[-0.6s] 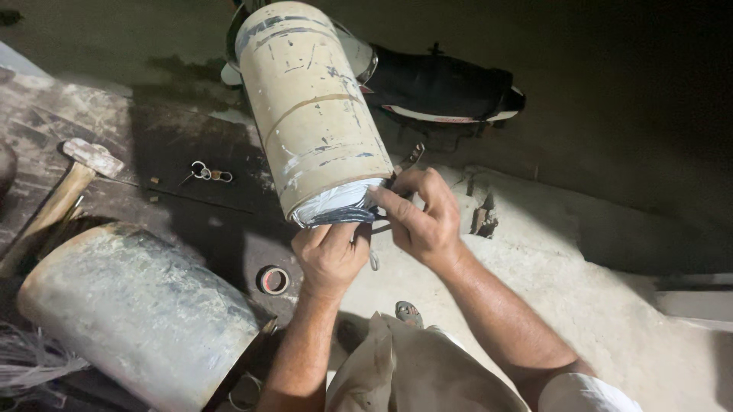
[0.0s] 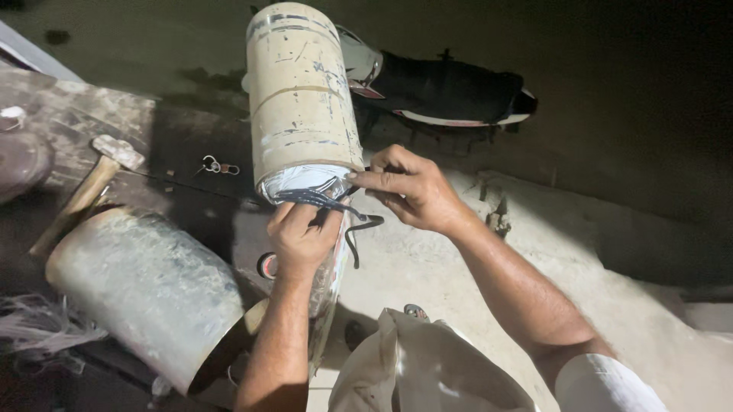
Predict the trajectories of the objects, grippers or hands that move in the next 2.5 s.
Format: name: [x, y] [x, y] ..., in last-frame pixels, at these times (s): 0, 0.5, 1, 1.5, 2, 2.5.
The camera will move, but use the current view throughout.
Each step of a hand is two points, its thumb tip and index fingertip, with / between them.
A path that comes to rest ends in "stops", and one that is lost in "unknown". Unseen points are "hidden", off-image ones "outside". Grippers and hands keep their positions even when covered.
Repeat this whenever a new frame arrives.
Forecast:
beige scuffed cylinder with white stuffing: [301, 103] [306, 102] [303, 105] [292, 102] [289, 105] [279, 112]
left hand: [338, 200]/[327, 195] [342, 203]/[330, 201] [341, 205]/[329, 197] [332, 205]/[323, 203] [334, 207]/[324, 205] [303, 213]/[274, 207]
right hand: [370, 195]/[349, 179] [367, 215]/[361, 185] [347, 238]/[358, 196] [344, 197]/[325, 179] [318, 206]/[301, 194] [309, 197]/[291, 192]

